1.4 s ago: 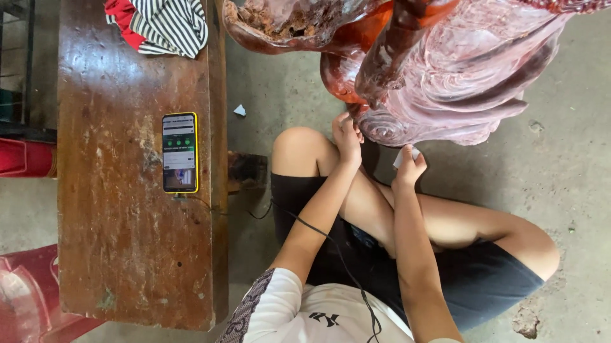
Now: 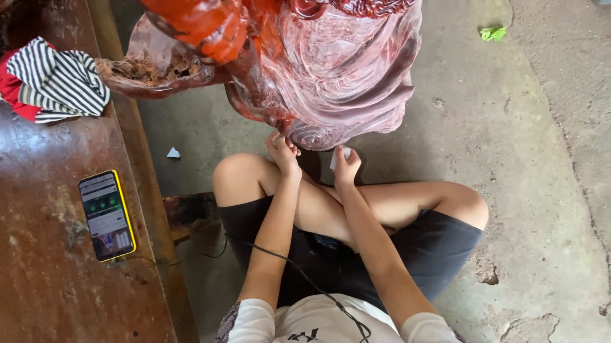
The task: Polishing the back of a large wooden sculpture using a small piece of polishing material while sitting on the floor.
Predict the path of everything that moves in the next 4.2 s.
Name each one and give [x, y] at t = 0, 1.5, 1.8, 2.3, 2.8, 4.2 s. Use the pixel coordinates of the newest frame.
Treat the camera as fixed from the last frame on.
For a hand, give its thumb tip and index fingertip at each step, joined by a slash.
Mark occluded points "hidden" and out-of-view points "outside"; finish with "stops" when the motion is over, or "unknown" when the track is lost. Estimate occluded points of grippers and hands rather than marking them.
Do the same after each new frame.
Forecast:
small gray-white sandpaper piece: [339, 156] [340, 159] [333, 161] [333, 162] [329, 160] [312, 154]
left hand: [280, 135]/[277, 130] [280, 137]/[279, 136] [280, 136]/[279, 134] [279, 137]/[278, 135] [282, 142]/[279, 138] [305, 151]/[302, 147]
right hand: [340, 143]/[339, 151] [341, 146]/[341, 153] [329, 151]/[333, 156] [334, 151]/[337, 156] [325, 153]/[331, 157] [346, 171]/[344, 156]

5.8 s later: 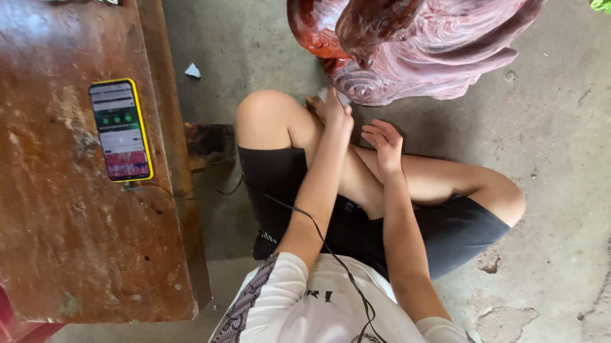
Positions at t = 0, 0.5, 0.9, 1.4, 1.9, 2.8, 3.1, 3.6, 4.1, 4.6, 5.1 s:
small gray-white sandpaper piece: [337, 98] [343, 103] [355, 112] [355, 116] [354, 117] [363, 119] [350, 108] [353, 110] [360, 115] [373, 119] [374, 122]
left hand: [331, 85]/[333, 88] [341, 87]/[323, 97] [352, 97]/[352, 102] [354, 96]/[344, 104] [358, 98]/[346, 99] [361, 95]/[358, 105] [349, 93]/[348, 101] [349, 91]/[347, 101] [355, 96]/[353, 105] [375, 100]/[370, 111] [378, 112]/[376, 115]
right hand: [376, 132]/[373, 119] [376, 133]/[373, 120] [373, 132]/[371, 120] [371, 131]/[367, 122] [367, 132]/[365, 120] [368, 130]/[365, 120] [366, 132]/[363, 120] [366, 130]/[363, 119] [364, 132]/[360, 121] [364, 132]/[359, 124] [384, 129]/[382, 115]

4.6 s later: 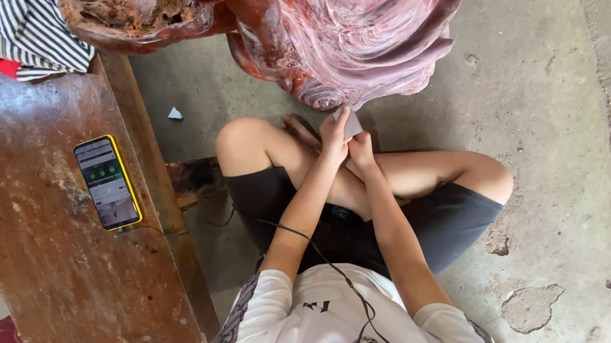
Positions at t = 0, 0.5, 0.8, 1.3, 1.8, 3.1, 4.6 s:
small gray-white sandpaper piece: [350, 123] [349, 127] [354, 125] [355, 115] [359, 113] [356, 118] [345, 122]
left hand: [348, 105]/[346, 116] [350, 116]/[350, 120] [343, 123]/[344, 126] [276, 101]/[288, 99] [275, 100]/[290, 99] [280, 100]/[292, 100] [279, 97]/[291, 97]
right hand: [346, 137]/[340, 130] [360, 131]/[356, 119] [365, 117]/[359, 129] [349, 104]/[351, 114] [356, 101]/[354, 111] [354, 103]/[355, 115] [344, 110]/[347, 120]

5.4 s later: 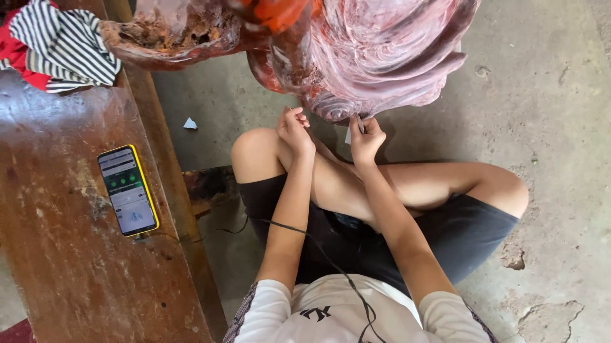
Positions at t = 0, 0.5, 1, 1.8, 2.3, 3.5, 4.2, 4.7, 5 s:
small gray-white sandpaper piece: [354, 129] [361, 141] [360, 141] [357, 141] [357, 142] [352, 131] [351, 173] [349, 175] [363, 143]
left hand: [292, 109]/[302, 109] [292, 108]/[299, 108] [296, 106]/[303, 109] [298, 104]/[303, 107] [299, 107]/[305, 111] [295, 107]/[303, 116] [303, 135]/[307, 142] [300, 139]/[305, 149] [308, 103]/[313, 112]
right hand: [356, 116]/[357, 129] [364, 127]/[366, 140] [361, 129]/[365, 138] [357, 129]/[361, 140] [360, 134]/[362, 140] [351, 116]/[361, 130] [350, 158]/[358, 172] [346, 162]/[355, 174] [366, 133]/[369, 136]

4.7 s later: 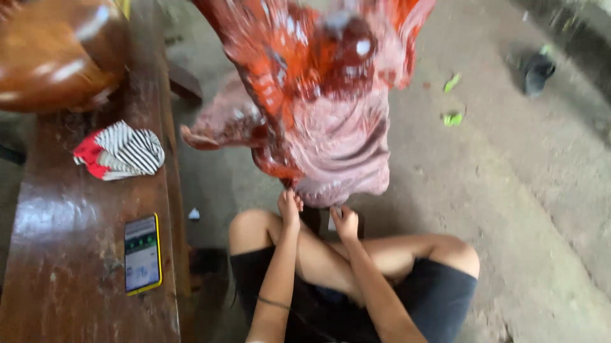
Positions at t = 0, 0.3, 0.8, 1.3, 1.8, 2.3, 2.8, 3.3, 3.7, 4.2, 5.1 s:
small gray-white sandpaper piece: [334, 218] [341, 186] [339, 181] [347, 172] [346, 167] [346, 171] [375, 181] [377, 189] [373, 189] [353, 186] [322, 180]
left hand: [289, 186]/[293, 195] [293, 155]/[298, 163] [295, 154]/[300, 163] [292, 155]/[298, 164] [292, 156]/[298, 165] [295, 155]/[299, 164] [168, 133]/[147, 107] [173, 95]/[177, 101] [211, 152]/[180, 139] [358, 194]/[351, 196] [313, 173]/[309, 174]
right hand: [331, 206]/[340, 217] [343, 178]/[346, 180] [341, 171]/[346, 179] [349, 159]/[354, 170] [351, 156]/[354, 166] [346, 160]/[354, 174] [386, 170]/[387, 180] [381, 177]/[384, 184] [376, 184]/[380, 182] [345, 199]/[347, 193] [354, 193]/[352, 186]

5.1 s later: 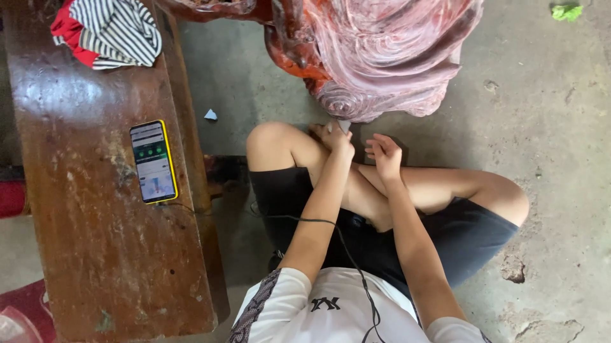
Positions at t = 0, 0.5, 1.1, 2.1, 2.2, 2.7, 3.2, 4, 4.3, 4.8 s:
small gray-white sandpaper piece: [343, 126] [342, 126] [353, 132] [362, 136] [360, 137] [365, 137] [376, 143] [355, 141] [359, 135] [344, 140]
left hand: [334, 117]/[329, 118] [330, 119]/[330, 120] [349, 120]/[347, 127] [359, 120]/[357, 127] [353, 126]/[353, 129] [361, 118]/[360, 125] [377, 128]/[370, 127] [319, 120]/[318, 118] [316, 112]/[311, 119] [321, 111]/[313, 115]
right hand: [375, 142]/[375, 135] [375, 144]/[374, 137] [371, 145]/[371, 138] [368, 147]/[366, 142] [368, 147]/[366, 142] [368, 147]/[368, 141] [394, 143]/[396, 129] [356, 126]/[352, 140] [361, 122]/[356, 136] [351, 128]/[345, 141]

